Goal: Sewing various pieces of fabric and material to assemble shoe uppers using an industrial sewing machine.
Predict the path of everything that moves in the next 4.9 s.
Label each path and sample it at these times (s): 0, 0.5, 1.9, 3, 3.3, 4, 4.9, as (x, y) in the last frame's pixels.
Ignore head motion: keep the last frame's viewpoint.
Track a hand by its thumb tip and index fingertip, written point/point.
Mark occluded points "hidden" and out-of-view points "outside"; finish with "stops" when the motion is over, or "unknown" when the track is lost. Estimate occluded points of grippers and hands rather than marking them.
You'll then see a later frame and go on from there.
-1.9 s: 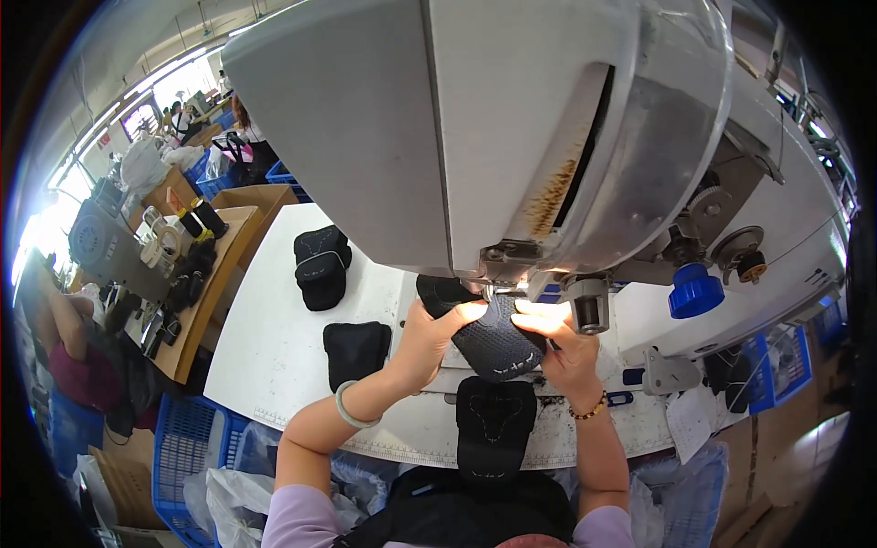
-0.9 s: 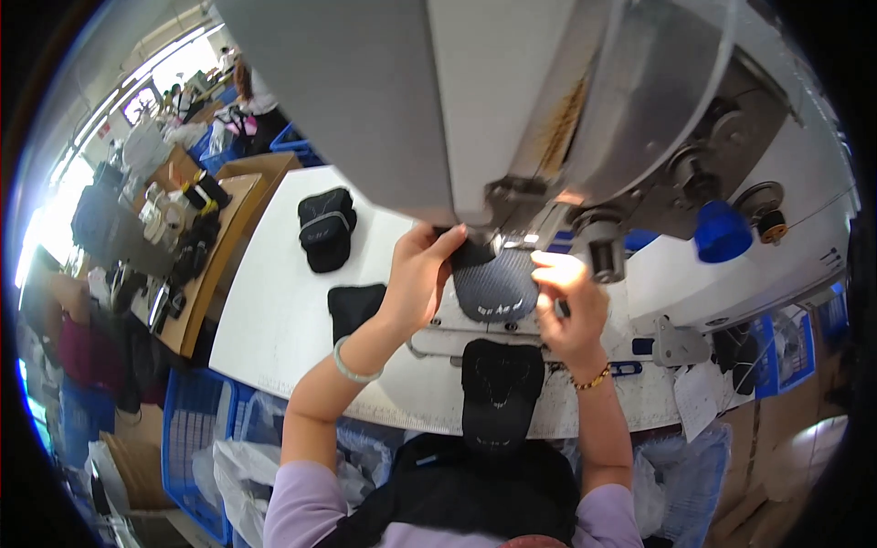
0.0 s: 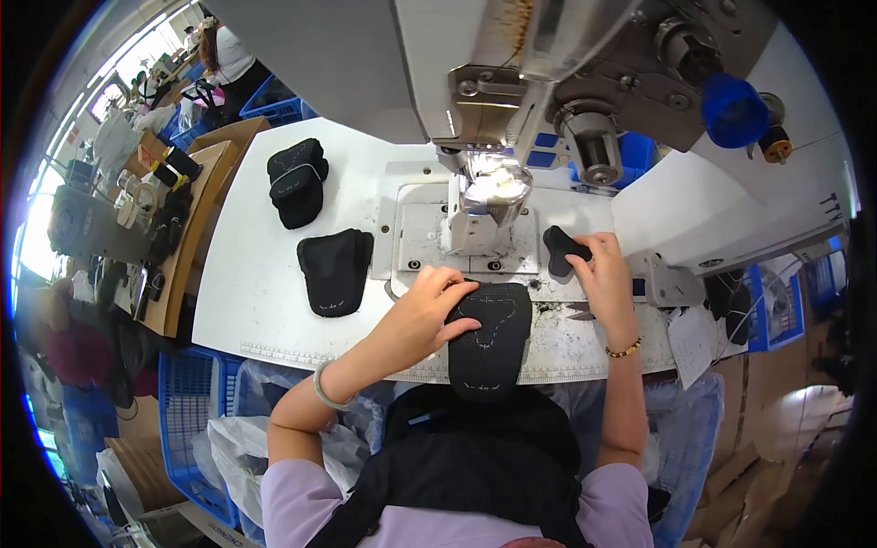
black mesh shoe tongue: (489, 338) (492, 337) (470, 256) (453, 250) (464, 211) (464, 221) (468, 210)
black T-shaped patch: (562, 247) (564, 247) (476, 237) (452, 221) (460, 187) stops
left hand: (474, 329)/(475, 288) (477, 325)/(482, 288) (470, 239)/(481, 241) (437, 219)/(452, 222) (445, 174)/(460, 181) (454, 185)/(464, 192) (454, 183)/(465, 178)
right hand: (575, 257)/(582, 243) (572, 260)/(581, 246) (492, 238)/(516, 221) (487, 272)/(468, 249) (486, 235)/(478, 201) (490, 247)/(481, 207) (514, 245)/(486, 212)

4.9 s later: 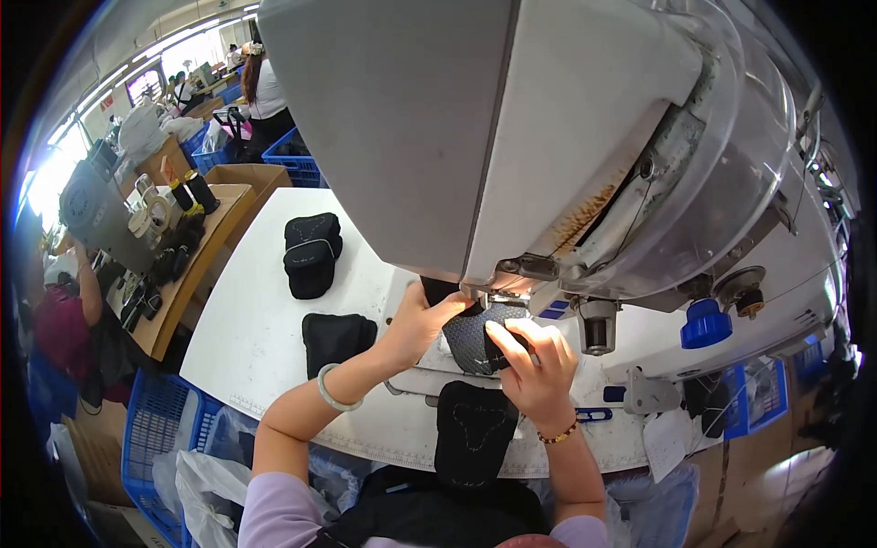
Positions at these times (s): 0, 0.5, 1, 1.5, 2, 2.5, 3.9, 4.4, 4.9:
black T-shaped patch: (470, 304) (457, 301) (448, 302) (446, 309) (449, 323) (465, 326) (491, 327) (478, 316) (473, 307)
left hand: (464, 295)/(474, 290) (465, 299)/(474, 306) (471, 302)/(477, 300) (465, 307)/(472, 308) (459, 301)/(464, 285) (474, 315)/(474, 307) (462, 346)/(488, 327) (448, 321)/(475, 309) (451, 305)/(465, 296)
right hand: (510, 357)/(490, 328) (525, 347)/(517, 328) (540, 341)/(541, 313) (548, 310)/(534, 309) (549, 308)/(546, 304) (511, 336)/(528, 330) (516, 345)/(511, 344) (491, 344)/(488, 334) (490, 333)/(488, 317)

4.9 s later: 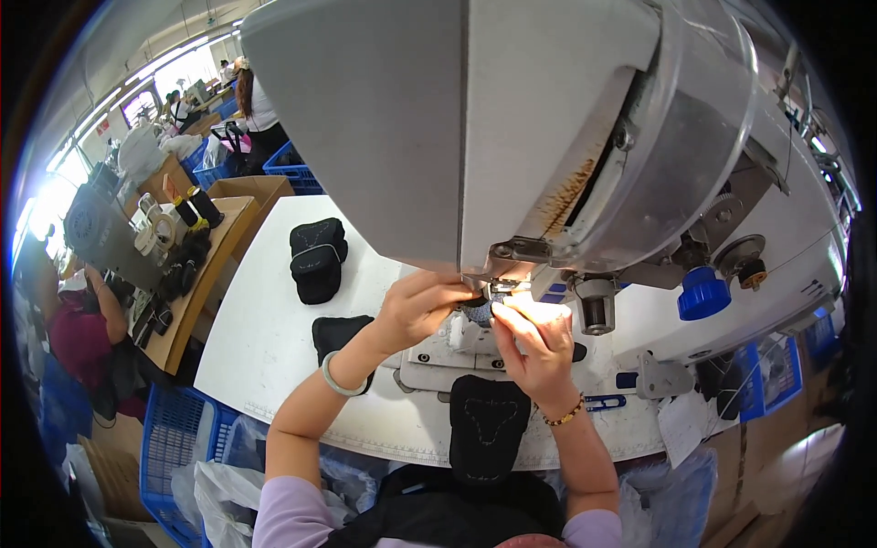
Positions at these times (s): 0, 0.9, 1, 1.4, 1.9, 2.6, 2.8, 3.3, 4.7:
black mesh shoe tongue: (481, 308) (491, 308) (491, 307) (489, 311) (474, 327) (488, 324) (487, 320) (487, 309) (457, 307)
black T-shaped patch: (480, 301) (491, 307) (490, 307) (486, 308) (472, 330) (491, 320) (488, 313) (483, 300) (460, 297)
left hand: (458, 300)/(471, 290) (453, 312)/(474, 301) (456, 316)/(473, 304) (456, 324)/(475, 301) (444, 340)/(477, 311) (467, 332)/(483, 303) (463, 326)/(478, 302) (459, 308)/(469, 289) (463, 283)/(473, 280)
right hand: (498, 326)/(495, 310) (500, 335)/(498, 323) (502, 331)/(502, 318) (503, 323)/(506, 309) (482, 357)/(481, 350) (511, 344)/(505, 341) (509, 342)/(504, 335) (499, 336)/(493, 323) (508, 323)/(507, 308)

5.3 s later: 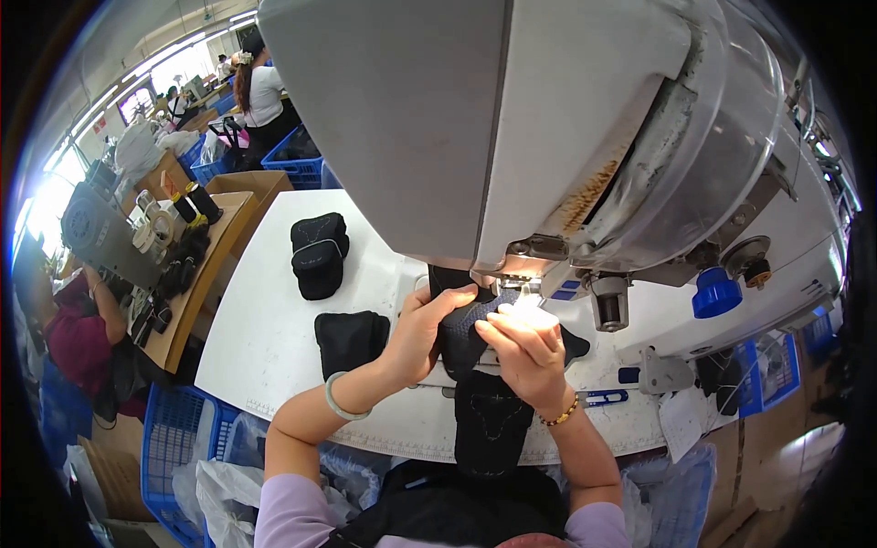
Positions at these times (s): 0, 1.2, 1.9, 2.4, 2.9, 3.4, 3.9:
black mesh shoe tongue: (466, 322) (499, 330) (482, 317) (491, 313) (349, 343) stops
black T-shaped patch: (463, 301) (475, 316) (473, 291) (477, 289) (349, 330) stops
black T-shaped patch: hidden hidden hidden hidden (564, 338) (539, 378) (488, 423)
left hand: (464, 289)/(478, 293) (497, 323)/(498, 311) (469, 291)/(479, 289) (460, 271)/(470, 267) (334, 321)/(330, 324) (473, 408)/(476, 375) (474, 401)/(471, 379)
right hand: (499, 341)/(482, 327) (531, 335)/(541, 328) (535, 332)/(515, 313) (563, 310)/(562, 301) (570, 343)/(579, 327) (550, 381)/(550, 369) (502, 426)/(516, 416)

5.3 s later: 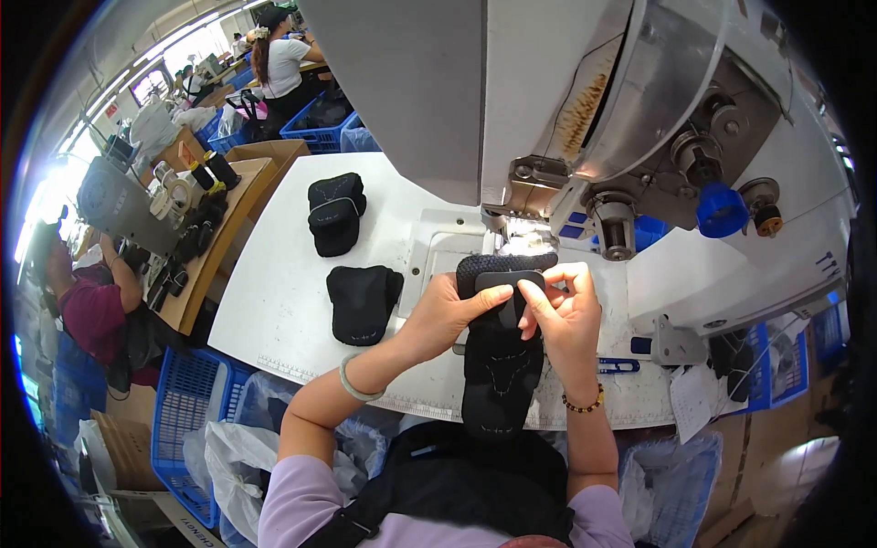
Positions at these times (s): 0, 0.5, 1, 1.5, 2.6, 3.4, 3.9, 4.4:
black mesh shoe tongue: (504, 308) (501, 307) (483, 277) (494, 269) (495, 264) (502, 258) (496, 269) (490, 263)
black T-shaped patch: (510, 290) (507, 287) (481, 255) (489, 245) (485, 245) (467, 244) (469, 257) (474, 267)
left hand: (504, 291)/(511, 290) (498, 280)/(506, 286) (467, 236)/(480, 241) (480, 228)/(492, 227) (483, 237)/(491, 234) (486, 243)/(494, 236) (450, 236)/(474, 241) (484, 252)/(489, 241)
right hand: (525, 288)/(544, 281) (542, 317)/(536, 312) (510, 301)/(502, 271) (511, 292)/(511, 263) (548, 295)/(530, 266) (558, 278)/(561, 254) (547, 258)/(553, 254) (551, 279)/(559, 271)

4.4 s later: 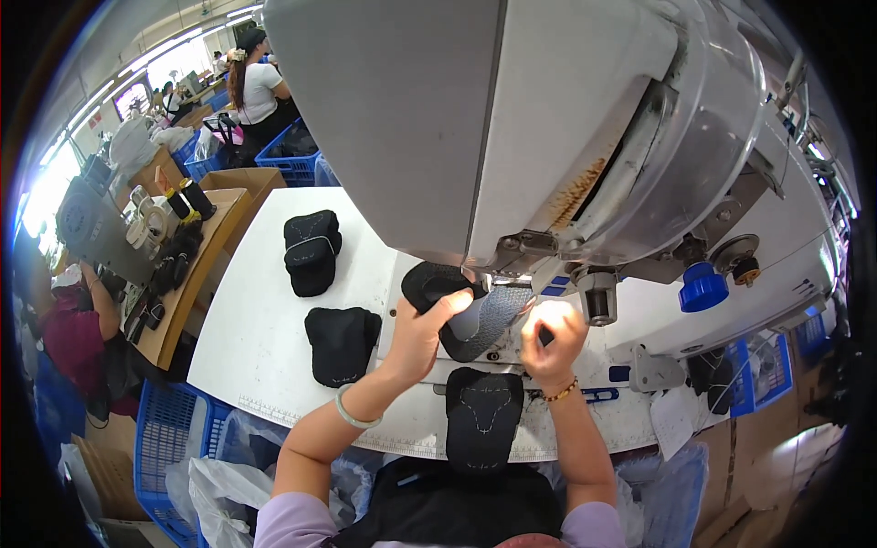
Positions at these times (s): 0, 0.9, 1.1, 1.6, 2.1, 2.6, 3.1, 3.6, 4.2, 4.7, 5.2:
black mesh shoe tongue: (473, 307) (471, 303) (486, 307) (487, 307) (480, 307) (481, 300) (485, 301) (487, 299) (464, 315) (487, 317) (484, 313)
black T-shaped patch: (456, 310) (473, 303) (492, 314) (493, 312) (480, 303) (480, 293) (485, 299) (485, 296) (463, 320) (491, 319) (485, 305)
left hand: (466, 297)/(471, 284) (434, 326)/(443, 305) (471, 332)/(493, 313) (466, 330)/(490, 309) (454, 307)/(477, 291) (454, 297)/(471, 285) (453, 311)/(470, 298) (455, 320)/(470, 298) (439, 330)/(470, 302) (464, 334)/(483, 303) (460, 316)/(475, 291)
right hand: (532, 317)/(540, 310) (513, 331)/(503, 324) (522, 328)/(518, 325) (511, 332)/(510, 326) (497, 327)/(493, 317) (497, 319)/(497, 299) (493, 327)/(490, 315) (503, 315)/(504, 300) (480, 339)/(478, 330) (507, 344)/(506, 341) (503, 336)/(496, 325)

